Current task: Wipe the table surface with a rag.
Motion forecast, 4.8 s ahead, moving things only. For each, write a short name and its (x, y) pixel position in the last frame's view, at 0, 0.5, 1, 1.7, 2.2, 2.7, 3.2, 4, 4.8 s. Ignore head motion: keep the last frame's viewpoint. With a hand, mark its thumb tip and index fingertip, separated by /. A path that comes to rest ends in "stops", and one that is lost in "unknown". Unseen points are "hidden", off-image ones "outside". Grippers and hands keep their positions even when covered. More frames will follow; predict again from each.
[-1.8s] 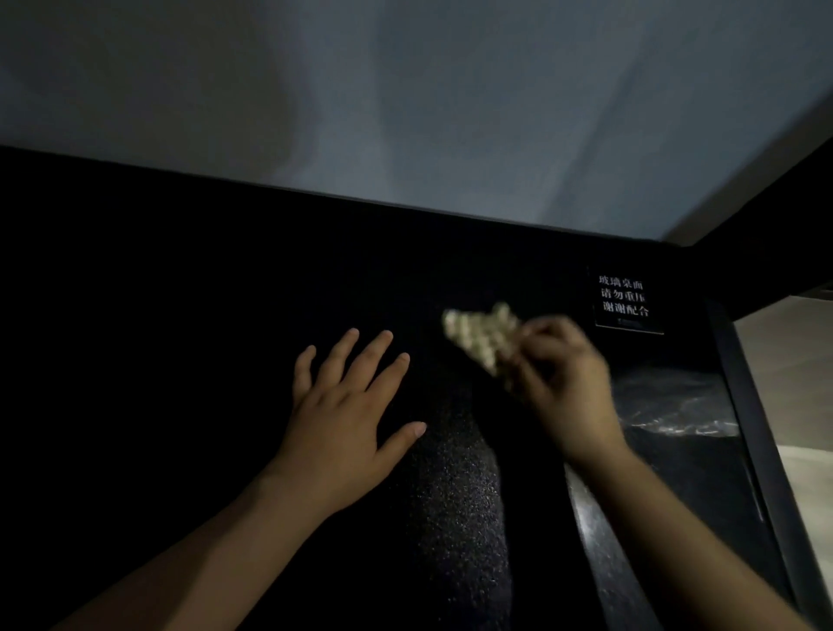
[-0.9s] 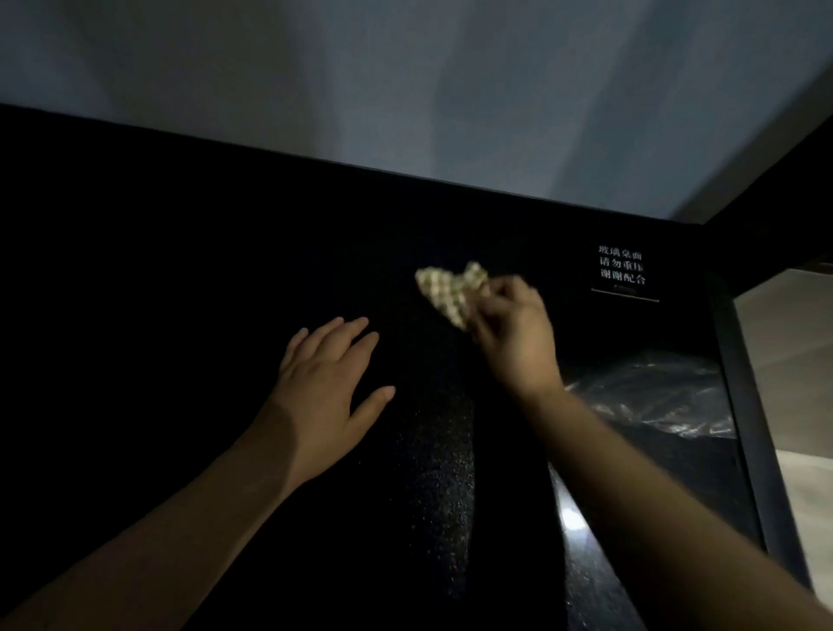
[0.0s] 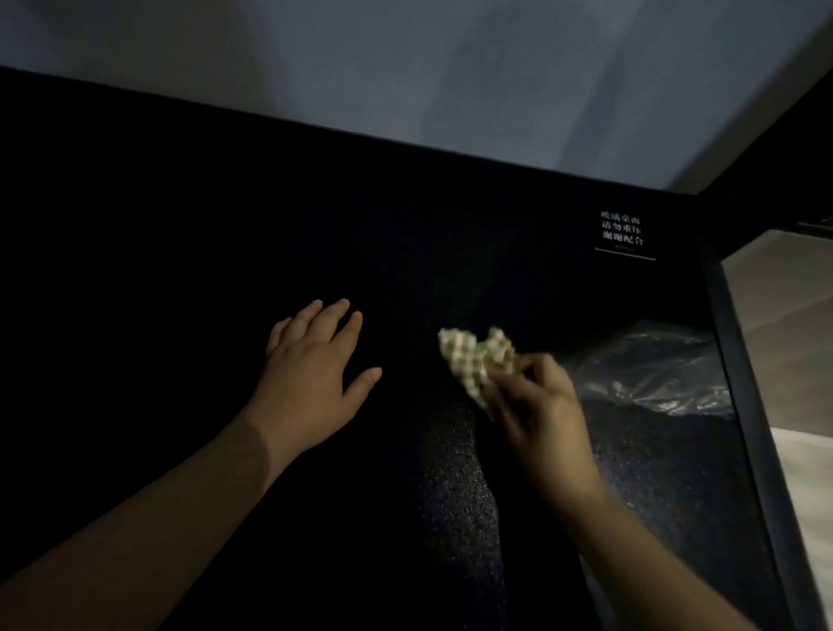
green and white checkered rag: (475, 360) (446, 304) (516, 328) (464, 448) outside (512, 556) (539, 364) (473, 156) (437, 201)
left hand: (384, 362)/(359, 307) (366, 383)/(353, 323) (334, 443)/(326, 383) (305, 534)/(301, 428) (298, 548)/(300, 436) (221, 575)/(232, 476) (327, 360)/(323, 312) (334, 271)/(303, 226) (332, 291)/(306, 228)
right hand: (489, 390)/(481, 368) (460, 330)/(456, 313) (536, 357)/(534, 339) (471, 494)/(473, 459) outside (528, 586)/(537, 545) (538, 405)/(540, 372) (474, 165)/(477, 166) (442, 218)/(442, 214)

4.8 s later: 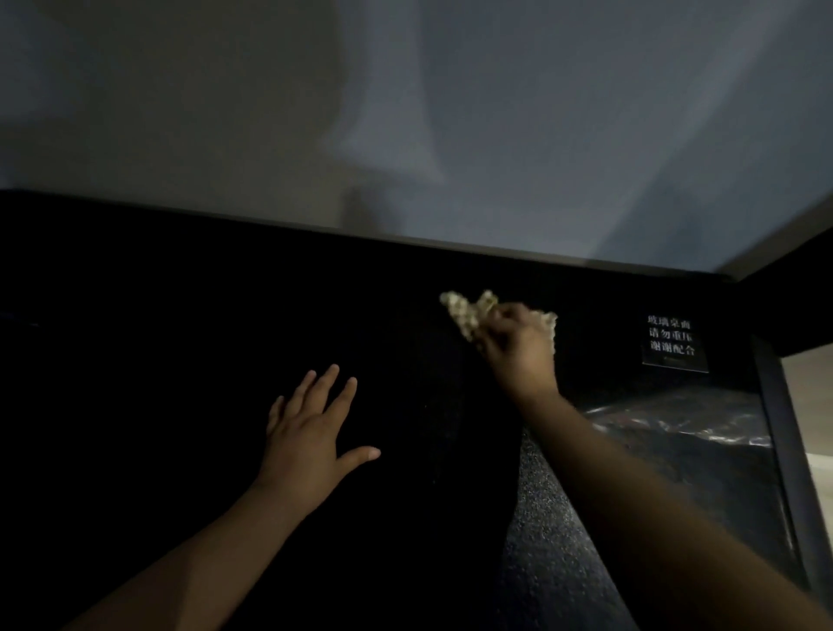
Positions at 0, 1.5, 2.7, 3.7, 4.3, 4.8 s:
green and white checkered rag: (475, 315) (433, 504) (412, 590) outside outside (412, 508)
left hand: (380, 440)/(351, 367) (378, 444)/(350, 371) (334, 597)/(314, 493) outside/(239, 628) outside/(209, 626) (202, 624)/(192, 516)
right hand: (481, 334)/(481, 327) (446, 535)/(436, 513) outside/(408, 620) outside outside (421, 536)/(424, 509)

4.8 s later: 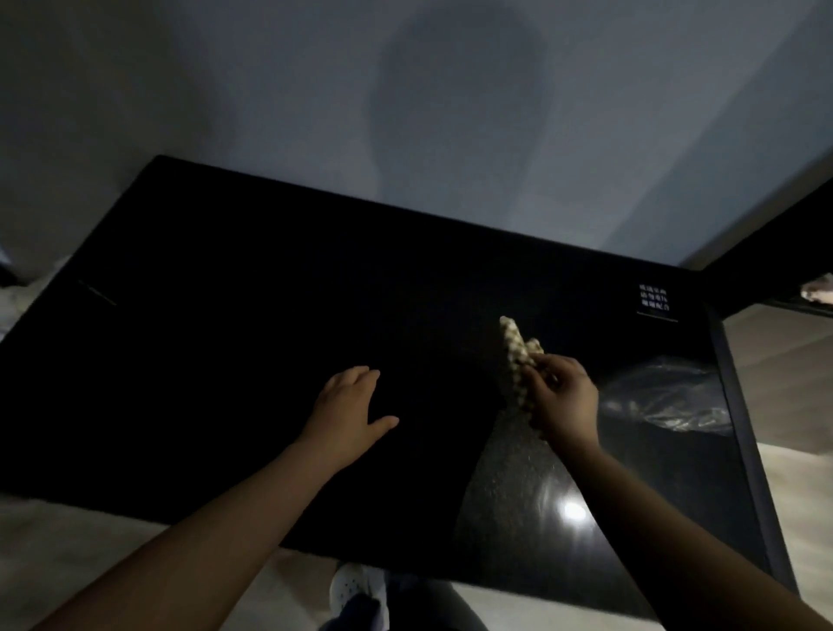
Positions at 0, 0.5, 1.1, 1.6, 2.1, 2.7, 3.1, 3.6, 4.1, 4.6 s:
green and white checkered rag: (519, 358) (511, 231) (483, 251) (460, 283) (466, 295) (466, 327) (499, 304) (495, 324) (473, 388) (431, 457)
left hand: (400, 413)/(377, 362) (422, 325)/(394, 274) (420, 332)/(391, 278) (419, 332)/(391, 277) (419, 333)/(391, 279) (419, 333)/(391, 279) (405, 362)/(378, 316) (384, 420)/(357, 351) (382, 423)/(359, 355) (380, 428)/(359, 364)
right hand: (527, 372)/(526, 359) (519, 242)/(519, 237) (491, 259)/(491, 254) (467, 292)/(464, 286) (471, 313)/(465, 299) (468, 348)/(462, 331) (494, 326)/(493, 309) (499, 345)/(496, 326) (482, 421)/(477, 392) (443, 492)/(436, 464)

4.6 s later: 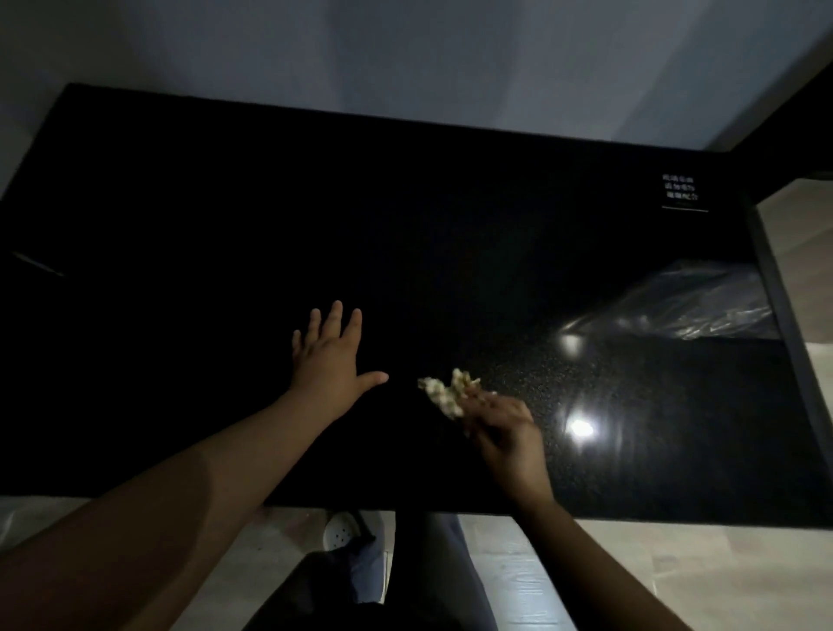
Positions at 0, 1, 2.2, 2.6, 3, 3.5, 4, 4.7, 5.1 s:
green and white checkered rag: (450, 393) (435, 491) (460, 124) (420, 169) (421, 157) (434, 182) (436, 198) (425, 239) (381, 322)
left hand: (389, 369)/(355, 301) (369, 461)/(352, 380) (359, 275)/(314, 225) (355, 264)/(317, 227) (362, 274)/(317, 226) (360, 284)/(319, 228) (359, 287)/(318, 230) (325, 342)/(286, 284) (308, 387)/(259, 321)
right hand: (468, 427)/(457, 400) (448, 529)/(438, 499) (468, 134)/(469, 128) (431, 190)/(419, 176) (432, 183)/(423, 167) (438, 204)/(434, 183) (442, 226)/(438, 202) (435, 265)/(426, 244) (398, 345)/(386, 318)

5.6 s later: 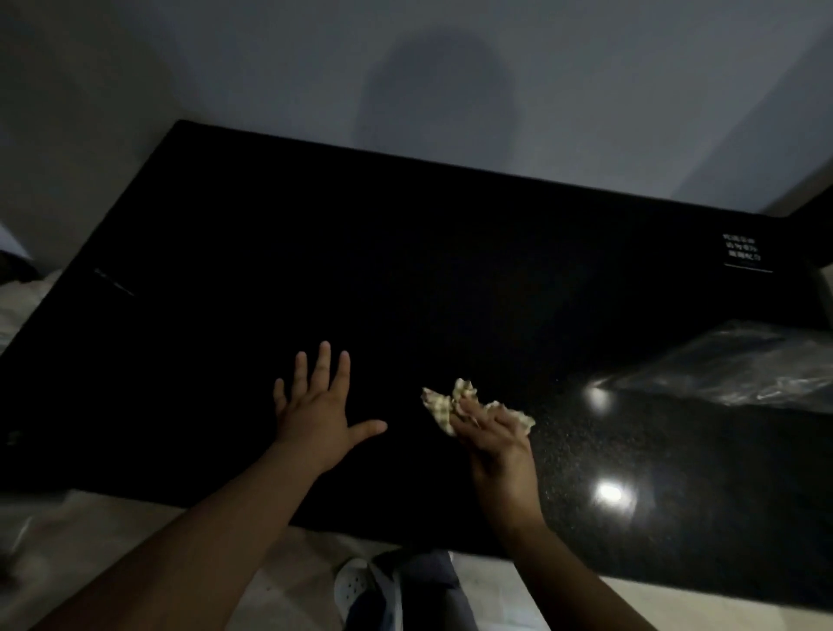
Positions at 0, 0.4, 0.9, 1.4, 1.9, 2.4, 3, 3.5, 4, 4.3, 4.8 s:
green and white checkered rag: (454, 407) (500, 372) (453, 528) (489, 510) (460, 381) (461, 247) (474, 160) (436, 191) (429, 212) (455, 194) (421, 246)
left hand: (385, 419)/(344, 346) (384, 420)/(343, 346) (370, 462)/(345, 412) (331, 552)/(306, 497) (238, 411)/(235, 368) (278, 318)/(276, 288) (348, 265)/(328, 215) (355, 267)/(324, 224) (352, 280)/(324, 221) stops
right hand: (463, 445)/(447, 416) (500, 409)/(494, 382) (469, 567)/(453, 539) (494, 523)/(490, 491) (473, 393)/(477, 362) (471, 250)/(473, 235) (480, 170)/(481, 164) (442, 211)/(437, 200) (436, 233)/(429, 221) (457, 216)/(455, 205) (429, 269)/(423, 252)

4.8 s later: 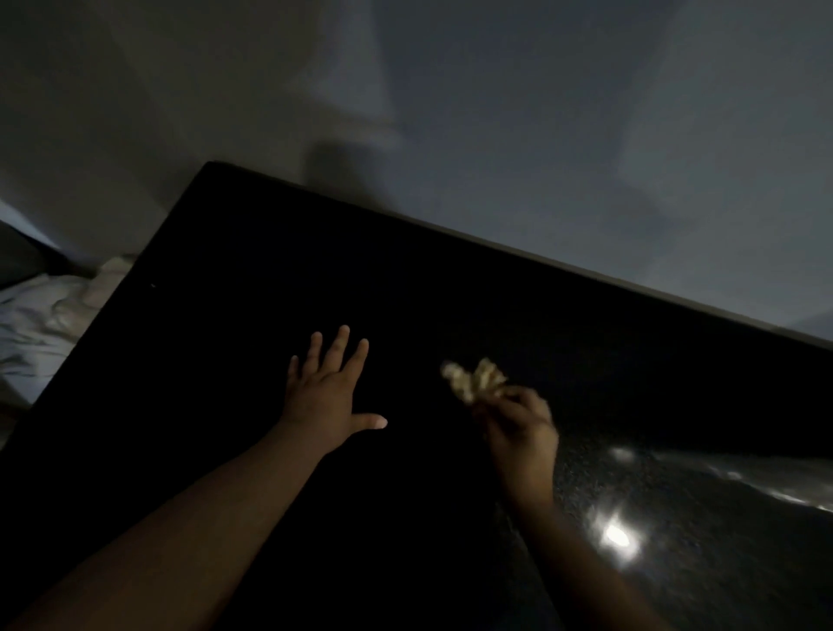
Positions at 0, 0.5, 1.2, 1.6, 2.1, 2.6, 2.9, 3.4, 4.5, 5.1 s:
green and white checkered rag: (474, 381) (448, 439) (457, 470) (433, 519) (438, 540) (441, 591) outside outside (395, 609) (480, 311)
left hand: (387, 416)/(362, 332) (385, 430)/(358, 346) (326, 539)/(312, 429) (322, 558)/(303, 444) outside/(264, 523) outside/(269, 521) outside/(269, 521) outside/(267, 521) (279, 607)/(264, 508) (330, 421)/(301, 345)
right hand: (479, 412)/(475, 393) (452, 474)/(445, 455) (456, 505)/(452, 488) (430, 560)/(427, 536) (434, 592)/(435, 564) outside/(433, 610) outside outside outside/(396, 627) (484, 331)/(487, 319)

